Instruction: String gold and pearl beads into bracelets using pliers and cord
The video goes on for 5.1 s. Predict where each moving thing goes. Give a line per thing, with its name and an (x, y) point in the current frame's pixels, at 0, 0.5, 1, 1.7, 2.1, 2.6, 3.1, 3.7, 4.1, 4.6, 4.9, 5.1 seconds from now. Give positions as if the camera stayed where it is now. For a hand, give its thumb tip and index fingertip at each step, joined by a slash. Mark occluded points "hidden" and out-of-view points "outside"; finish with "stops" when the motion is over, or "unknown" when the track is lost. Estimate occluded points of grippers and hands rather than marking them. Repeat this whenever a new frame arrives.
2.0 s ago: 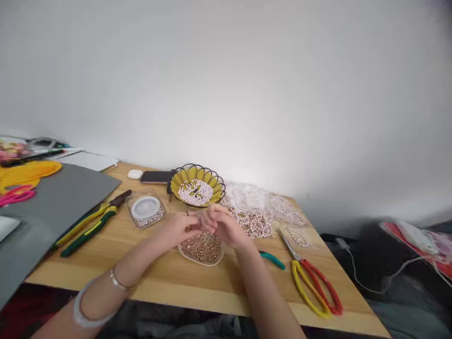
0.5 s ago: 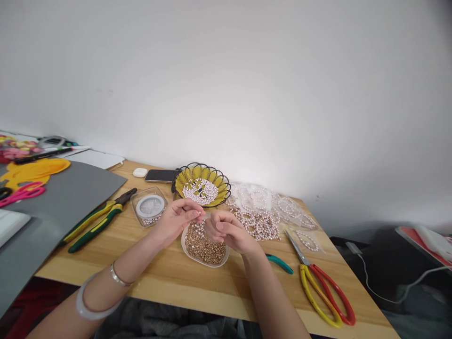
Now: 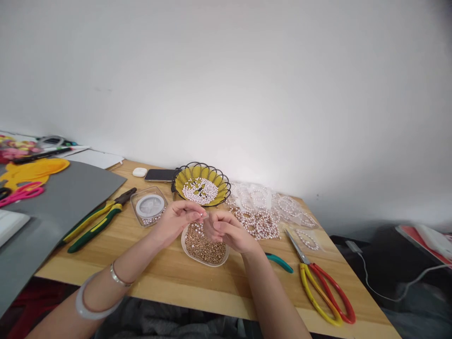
clear cord with strung beads: (209, 220) (207, 220) (204, 218) (208, 215) (208, 220) (213, 213) (216, 214) (226, 206) (226, 205) (220, 209) stops
left hand: (203, 214)/(200, 213) (206, 217)/(203, 213) (204, 215)/(199, 217) (206, 213)/(209, 209) (208, 220)/(206, 221) (201, 209)/(194, 224) (201, 212)/(207, 212) (197, 202)/(202, 205) (206, 249)/(212, 251) (208, 247)/(207, 251) (208, 252)/(209, 254) (209, 250)/(208, 253)
right hand: (212, 224)/(223, 233) (209, 223)/(219, 234) (203, 224)/(208, 230) (206, 218)/(210, 223) (203, 226)/(206, 230) (213, 217)/(215, 223) (214, 217)/(219, 224) (229, 210)/(231, 219) (228, 205)/(230, 214) (222, 211)/(224, 219) stops

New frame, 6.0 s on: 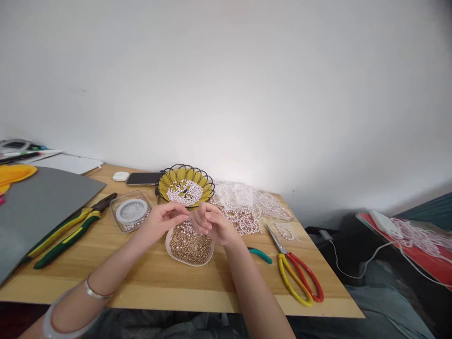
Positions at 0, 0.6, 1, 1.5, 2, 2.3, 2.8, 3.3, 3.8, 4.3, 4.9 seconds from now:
clear cord with strung beads: (200, 216) (194, 218) (192, 217) (192, 217) (191, 218) (191, 218) (190, 219) (190, 219) (189, 220) (187, 218) (197, 215)
left hand: (188, 217)/(186, 218) (185, 210)/(185, 209) (184, 202)/(186, 203) (182, 208)/(187, 210) (183, 207)/(186, 210) (183, 209)/(185, 211) (182, 210)/(185, 211) (181, 208)/(183, 212) (181, 209)/(185, 213) (182, 211)/(189, 211) (191, 229)/(193, 231)
right hand: (205, 215)/(208, 223) (198, 223)/(204, 230) (196, 220)/(205, 228) (195, 221)/(205, 231) (194, 221)/(205, 232) (194, 222)/(204, 233) (193, 222)/(202, 233) (192, 224)/(201, 233) (191, 225)/(199, 235) (187, 222)/(192, 231) (196, 213)/(197, 216)

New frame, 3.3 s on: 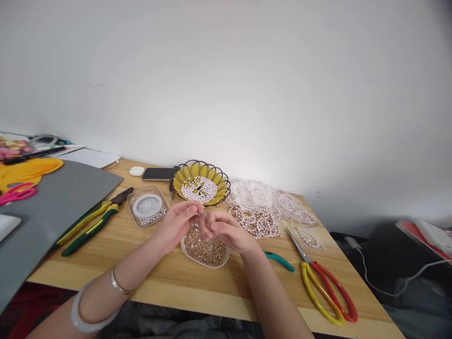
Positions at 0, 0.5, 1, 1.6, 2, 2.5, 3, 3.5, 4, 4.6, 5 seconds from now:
clear cord with strung beads: (207, 219) (206, 220) (204, 217) (214, 215) (211, 215) (216, 231) (212, 235) (213, 235) (212, 233) (210, 227) (216, 213)
small pearl bead: hidden hidden hidden hidden hidden (199, 211) (202, 220) (202, 221) (203, 221) hidden hidden
left hand: (198, 207)/(200, 211) (199, 208)/(201, 211) (200, 210)/(205, 210) (206, 228)/(209, 231) (205, 239)/(208, 241) (201, 211)/(204, 212) (205, 220)/(204, 220) (207, 224)/(202, 222) (206, 224)/(203, 223) (200, 214)/(206, 199) (202, 228)/(205, 229)
right hand: (210, 225)/(219, 235) (208, 225)/(216, 237) (205, 222)/(209, 231) (213, 213)/(213, 215) (209, 218)/(211, 219) (221, 240)/(225, 241) (215, 250)/(221, 248) (218, 250)/(227, 248) (216, 245)/(227, 245) (208, 237)/(211, 233) (215, 219)/(217, 219)

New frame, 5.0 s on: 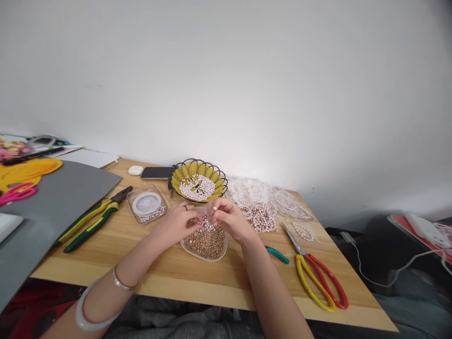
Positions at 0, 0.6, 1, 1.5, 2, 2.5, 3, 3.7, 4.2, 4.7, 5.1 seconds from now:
clear cord with strung beads: (213, 208) (213, 208) (213, 207) (213, 207) (213, 207) (214, 207) (214, 207) (209, 227) (208, 227) (208, 225) (213, 218)
left hand: (200, 224)/(203, 225) (205, 243)/(205, 246) (205, 234)/(207, 237) (207, 243)/(205, 248) (208, 234)/(205, 241) (207, 249)/(207, 246) (209, 233)/(206, 240) (199, 212)/(201, 214) (199, 212)/(200, 213) (201, 216)/(201, 220) (198, 205)/(203, 209)
right hand: (212, 213)/(214, 214) (211, 214)/(213, 215) (211, 212)/(214, 216) (210, 213)/(213, 216) (212, 212)/(214, 215) (211, 212)/(215, 217) (212, 211)/(217, 216) (208, 234)/(213, 233) (207, 234)/(213, 233) (207, 231)/(212, 231) (210, 226)/(215, 224)

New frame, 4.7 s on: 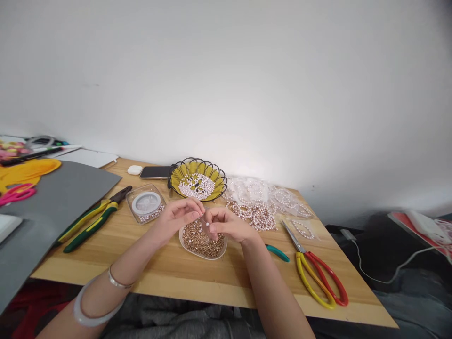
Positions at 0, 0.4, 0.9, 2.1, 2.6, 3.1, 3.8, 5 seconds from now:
clear cord with strung beads: (208, 224) (212, 217) (216, 207) (208, 226) (207, 226) (207, 226) (207, 226) (205, 222)
left hand: (201, 214)/(201, 219) (198, 204)/(203, 208) (208, 248)/(215, 245) (200, 211)/(201, 213) (200, 212)/(199, 213) (200, 211)/(199, 213) (200, 211)/(200, 214) (206, 219)/(204, 222)
right hand: (207, 230)/(212, 230) (209, 225)/(214, 223) (215, 213)/(217, 215) (207, 234)/(212, 231) (207, 234)/(212, 232) (207, 234)/(213, 233) (206, 233)/(213, 232) (203, 230)/(205, 228)

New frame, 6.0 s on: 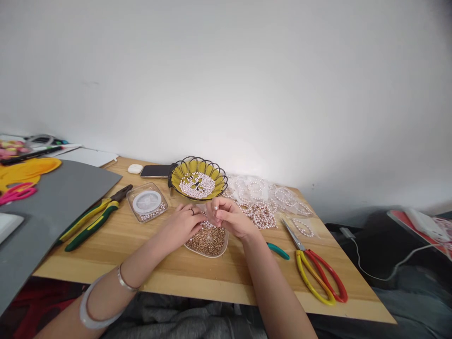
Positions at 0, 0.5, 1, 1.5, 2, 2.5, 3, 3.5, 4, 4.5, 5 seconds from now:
clear cord with strung beads: (216, 207) (217, 209) (206, 221) (206, 222) (205, 222) (204, 223) (205, 223) (207, 221) (207, 223) (206, 222) (207, 218)
left hand: (202, 223)/(209, 225) (202, 207)/(201, 203) (200, 203)/(195, 197) (200, 207)/(197, 198) stops
right hand: (214, 214)/(218, 216) (215, 216)/(218, 218) (205, 229)/(210, 228) (204, 230)/(210, 228) (204, 230)/(210, 229) (203, 232)/(208, 230) (205, 230)/(211, 229) (207, 228)/(213, 227) (206, 231)/(212, 230) (205, 229)/(212, 229) (205, 225)/(211, 226)

